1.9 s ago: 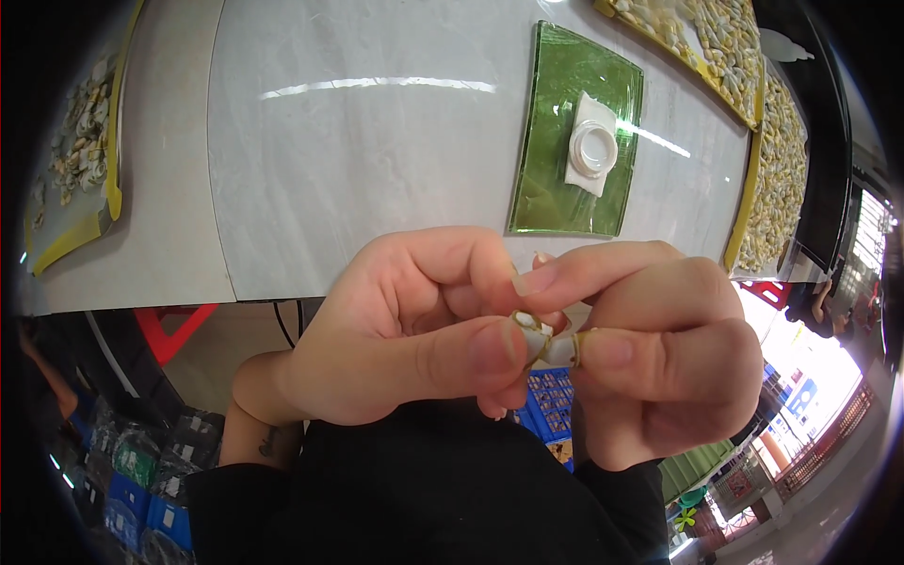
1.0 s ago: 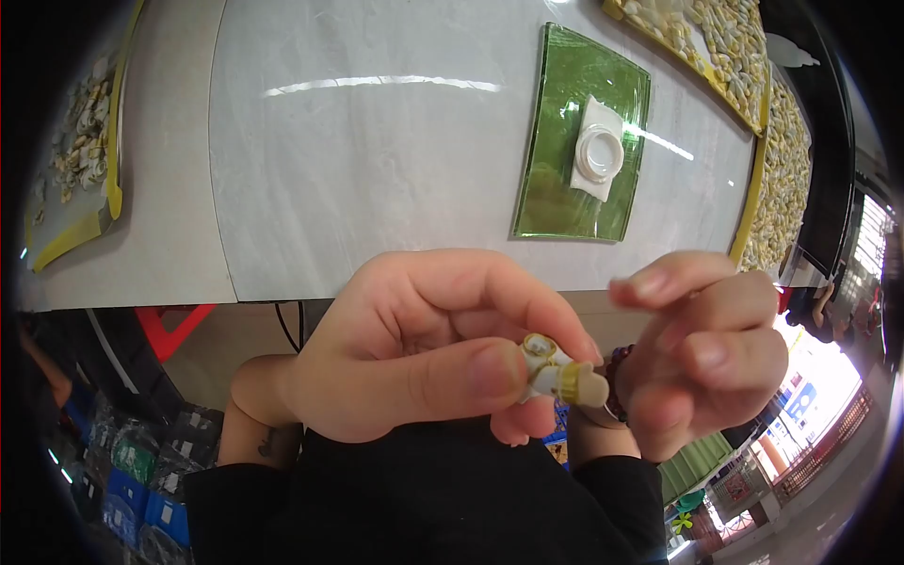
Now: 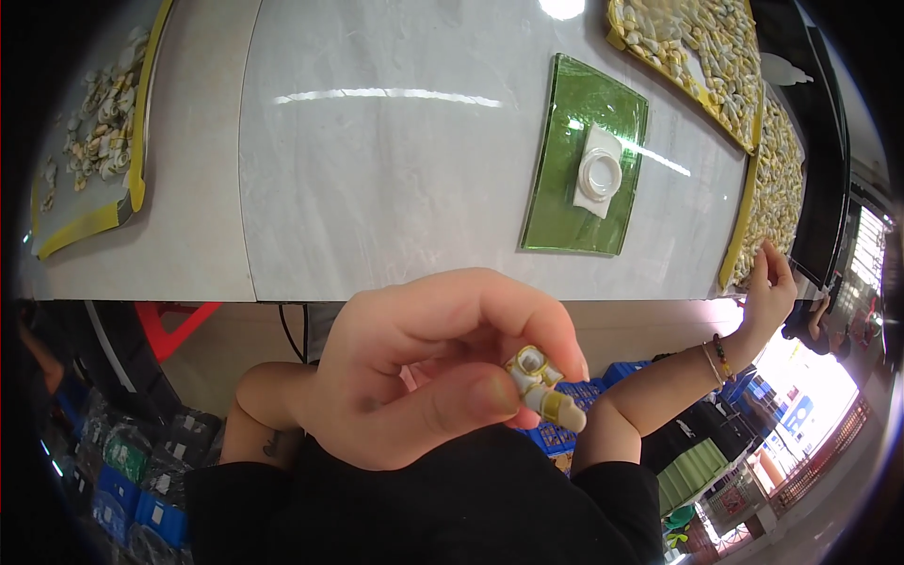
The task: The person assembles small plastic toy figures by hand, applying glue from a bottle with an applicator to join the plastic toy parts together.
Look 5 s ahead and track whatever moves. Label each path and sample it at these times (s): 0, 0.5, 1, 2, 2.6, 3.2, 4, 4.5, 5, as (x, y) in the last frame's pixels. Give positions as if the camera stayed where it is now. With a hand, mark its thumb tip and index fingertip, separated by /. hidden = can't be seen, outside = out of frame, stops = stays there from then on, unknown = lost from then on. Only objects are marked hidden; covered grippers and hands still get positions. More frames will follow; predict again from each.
white and gold toy torso: (531, 373) (507, 364) (494, 353) (490, 339) (504, 380) (525, 389) (539, 419) (543, 430) (556, 445)
white and gold toy arm: (561, 411) (533, 403) (520, 396) (519, 382) (528, 417) (551, 426) (558, 447) (579, 449) (578, 461)
white and gold toy arm: hidden (782, 254) (643, 208) (612, 199) (600, 383) (577, 391) (573, 416) (587, 418) (584, 431)
left hand: (511, 390)/(558, 354) (508, 386)/(530, 337) (485, 388)/(511, 319) (481, 364)/(507, 309) (493, 399)/(508, 333) (500, 388)/(527, 351) (523, 440)/(555, 382) (533, 458)/(546, 390) (539, 461)/(540, 406)
right hand: (764, 250)/(768, 241) (785, 263)/(788, 253) (646, 215)/(653, 199) (632, 214)/(641, 206) (622, 441)/(659, 362) (568, 438)/(612, 388) (583, 475)/(585, 413) (598, 443)/(612, 392) (578, 445)/(598, 409)

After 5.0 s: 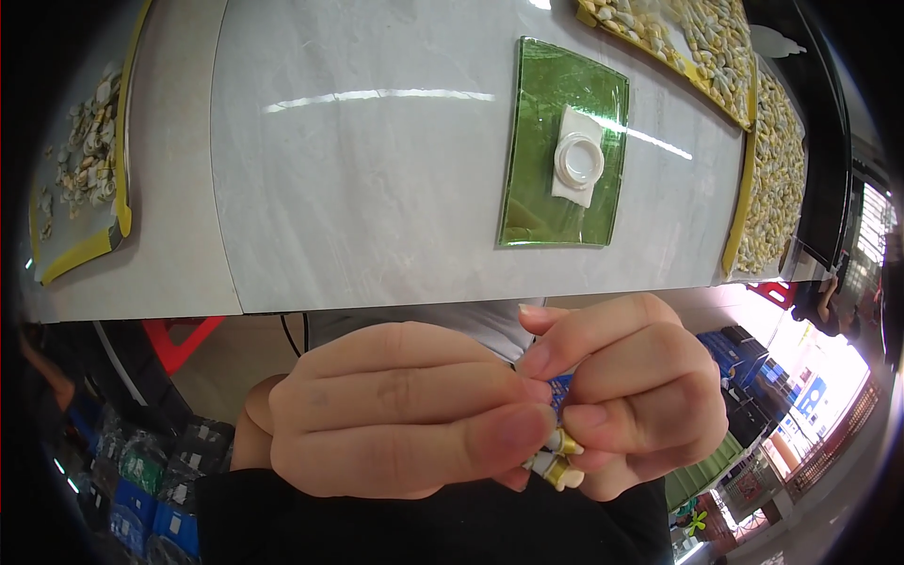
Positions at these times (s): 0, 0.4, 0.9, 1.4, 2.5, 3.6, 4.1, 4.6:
white and gold toy torso: (535, 456) (533, 450) (526, 457) (512, 401) (554, 397) (530, 417) (528, 424) (529, 439)
white and gold toy arm: (559, 473) (557, 466) (555, 477) (563, 414) (513, 387) (524, 457) (526, 467) (517, 481)
white and gold toy arm: (564, 442) (563, 434) (561, 448) (565, 387) (516, 350) (548, 460) (546, 467) (541, 481)
left hand: (523, 470)/(511, 418) (485, 451)/(526, 410) (504, 459)/(524, 404) (499, 472)/(516, 362) (511, 327)/(566, 351) (525, 455)/(536, 383) (519, 446)/(529, 387) (516, 522)/(514, 390)
right hand: (557, 458)/(576, 421) (551, 446)/(576, 416) (548, 467)/(577, 423) (591, 434)/(615, 385) (483, 406)/(567, 352) (511, 405)/(548, 401) (509, 434)/(569, 428) (515, 447)/(573, 442)

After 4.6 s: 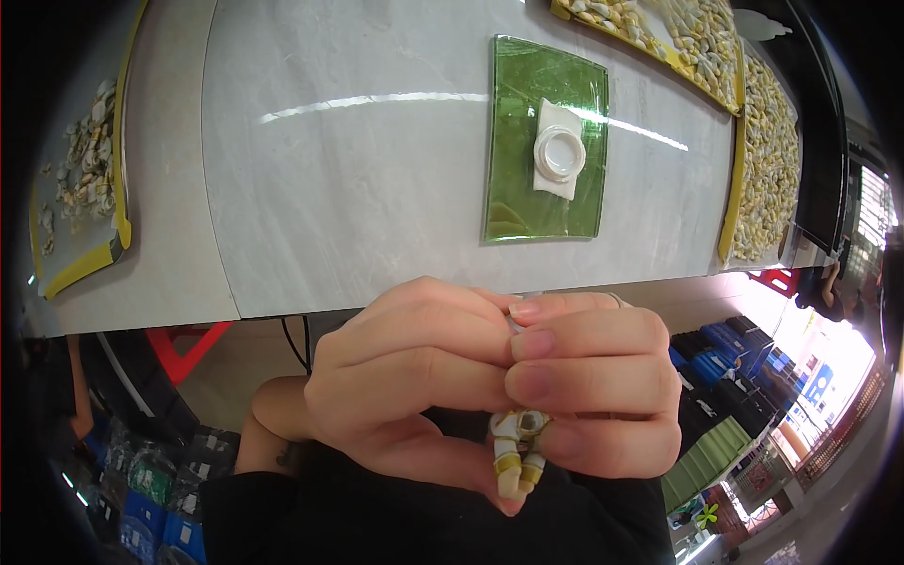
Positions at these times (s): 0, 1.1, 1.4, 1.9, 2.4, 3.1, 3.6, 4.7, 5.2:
white and gold toy torso: hidden hidden hidden hidden (415, 412) (242, 217) (243, 221) (243, 231) (249, 230)
translucent white glue bottle: (757, 25) (757, 25) (757, 25) (757, 25) (757, 25) (658, 196) (655, 196) (648, 194) (726, 129)
right hand: (504, 435)/(560, 429) (666, 271)/(693, 250) (682, 283)/(696, 274) (736, 114)/(739, 99) (770, 37)/(782, 45) (638, 222)/(668, 173) (630, 220)/(669, 191) (630, 222)/(656, 176) (718, 158)/(725, 115)

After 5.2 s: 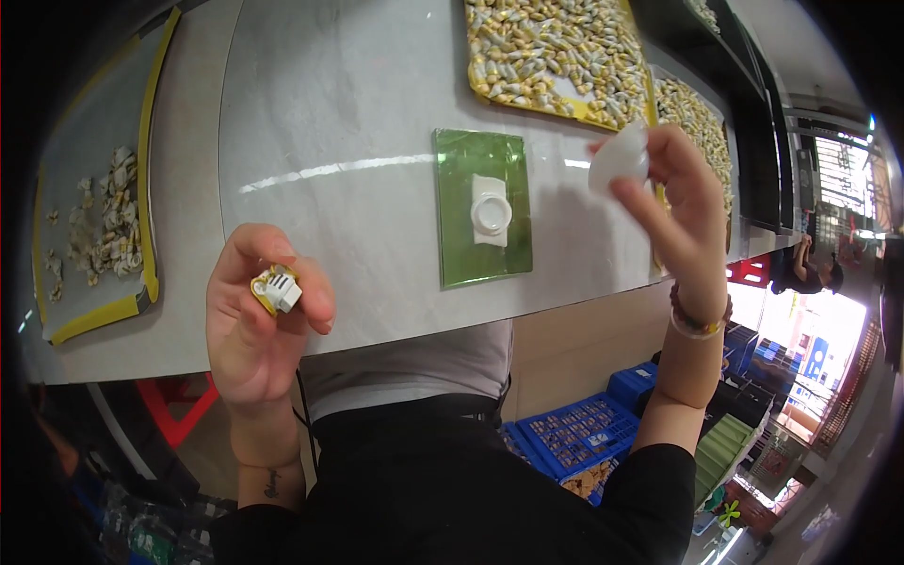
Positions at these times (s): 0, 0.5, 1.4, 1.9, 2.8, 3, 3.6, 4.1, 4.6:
white and gold toy torso: (277, 290) (288, 291) (323, 331) (377, 377) (427, 373) (424, 371) (443, 365) (447, 371) (460, 375)
translucent white glue bottle: (620, 160) (668, 50) stops
white and gold toy arm: hidden hidden (621, 119) (590, 222) (512, 221) (506, 243) (471, 359) (476, 365) (473, 376)
left hand: (229, 312)/(283, 251) (255, 317)/(293, 249) (276, 353)/(344, 281) (337, 402)/(398, 339) (407, 391)/(436, 350) (406, 393)/(434, 346) (421, 383)/(445, 344) (422, 385)/(445, 355) (449, 403)/(449, 365)
right hand: (617, 185)/(621, 148) (668, 51)/(676, 47) (634, 119)/(635, 117) (583, 240)/(599, 213) (537, 224)/(528, 211) unknown

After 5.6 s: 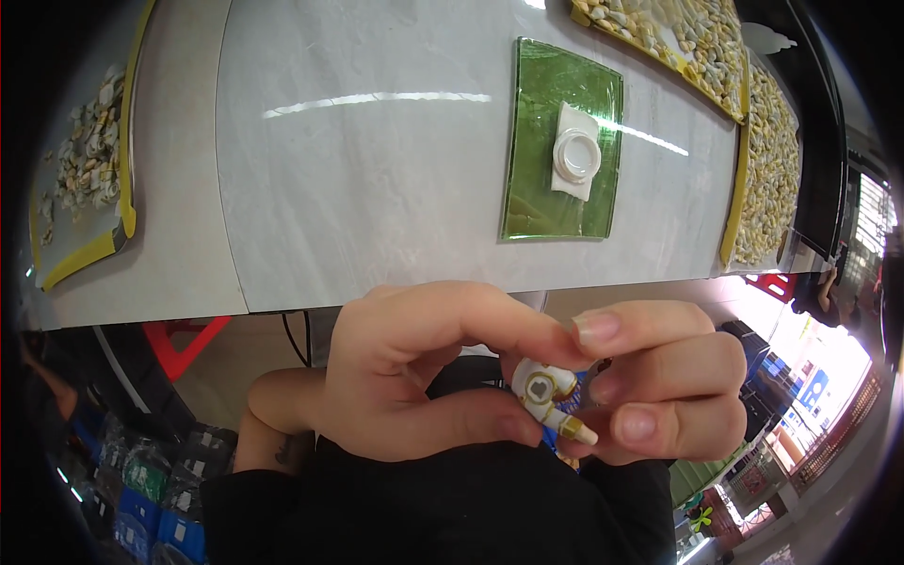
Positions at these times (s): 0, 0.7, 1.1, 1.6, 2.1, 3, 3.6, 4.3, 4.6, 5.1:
white and gold toy torso: (541, 387) (510, 353) (505, 394) (502, 402) (468, 393) (474, 397) (476, 391) (498, 398) (504, 395) (499, 401)
white and gold toy arm: (572, 428) (522, 371) (526, 437) (530, 449) (503, 437) (512, 443) (513, 436) (526, 444) (535, 438) (536, 435)
white and gold toy arm: hidden hidden hidden hidden (641, 188) (611, 185) (601, 183) (561, 402) (560, 403) (542, 400)
left hand: (517, 437)/(566, 339) (459, 370)/(563, 345) (512, 448)/(530, 351) (508, 471)/(518, 367) (461, 457)/(493, 354) (465, 456)/(502, 356) (477, 456)/(486, 354) (494, 436)/(517, 343) (499, 436)/(522, 346) (491, 432)/(518, 349)
right hand: (552, 437)/(628, 413) (768, 213)/(771, 206) (769, 215)/(773, 206) (786, 225)/(788, 227) (651, 214)/(651, 191) (617, 198)/(628, 184) (617, 193)/(621, 186) (512, 417)/(595, 393) (533, 422)/(599, 407) (529, 446)/(553, 393)

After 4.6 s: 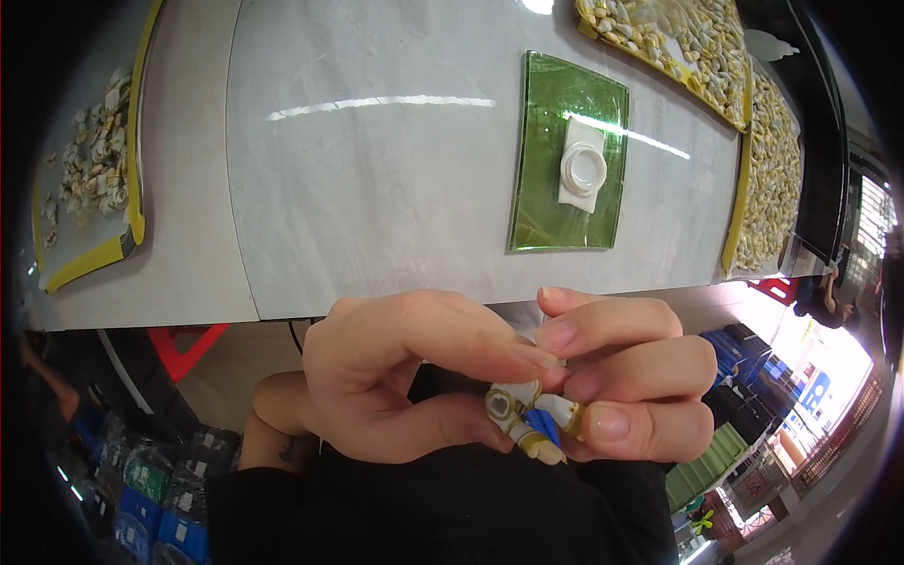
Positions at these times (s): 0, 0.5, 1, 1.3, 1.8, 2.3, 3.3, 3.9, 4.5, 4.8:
white and gold toy torso: (508, 404) (504, 410) (522, 451) (526, 456) (527, 467) (527, 457) (513, 429) (513, 428) (505, 406) (502, 392)
white and gold toy arm: (538, 445) (539, 442) (550, 473) (554, 475) (553, 483) (557, 475) (516, 472) (530, 472) (552, 413) (548, 403)
white and gold toy arm: (562, 412) (546, 410) (555, 445) (559, 450) (563, 461) (568, 449) (546, 458) (553, 449) (549, 388) (548, 384)
left hand: (503, 443)/(526, 357) (496, 439)/(522, 361) (513, 430)/(551, 406) (513, 427)/(551, 413) (517, 437)/(555, 421) (520, 437)/(550, 411) (513, 459)/(553, 392) (512, 425)/(529, 389) (504, 485)/(489, 362) (487, 467)/(505, 356)
right hand: (536, 430)/(599, 416) (533, 453)/(556, 404) (542, 472)/(571, 440) (545, 475)/(574, 443) (562, 477)/(581, 442) (580, 470)/(589, 435) (534, 494)/(584, 424) (548, 485)/(585, 416) (513, 407)/(581, 383) (524, 412)/(589, 368)

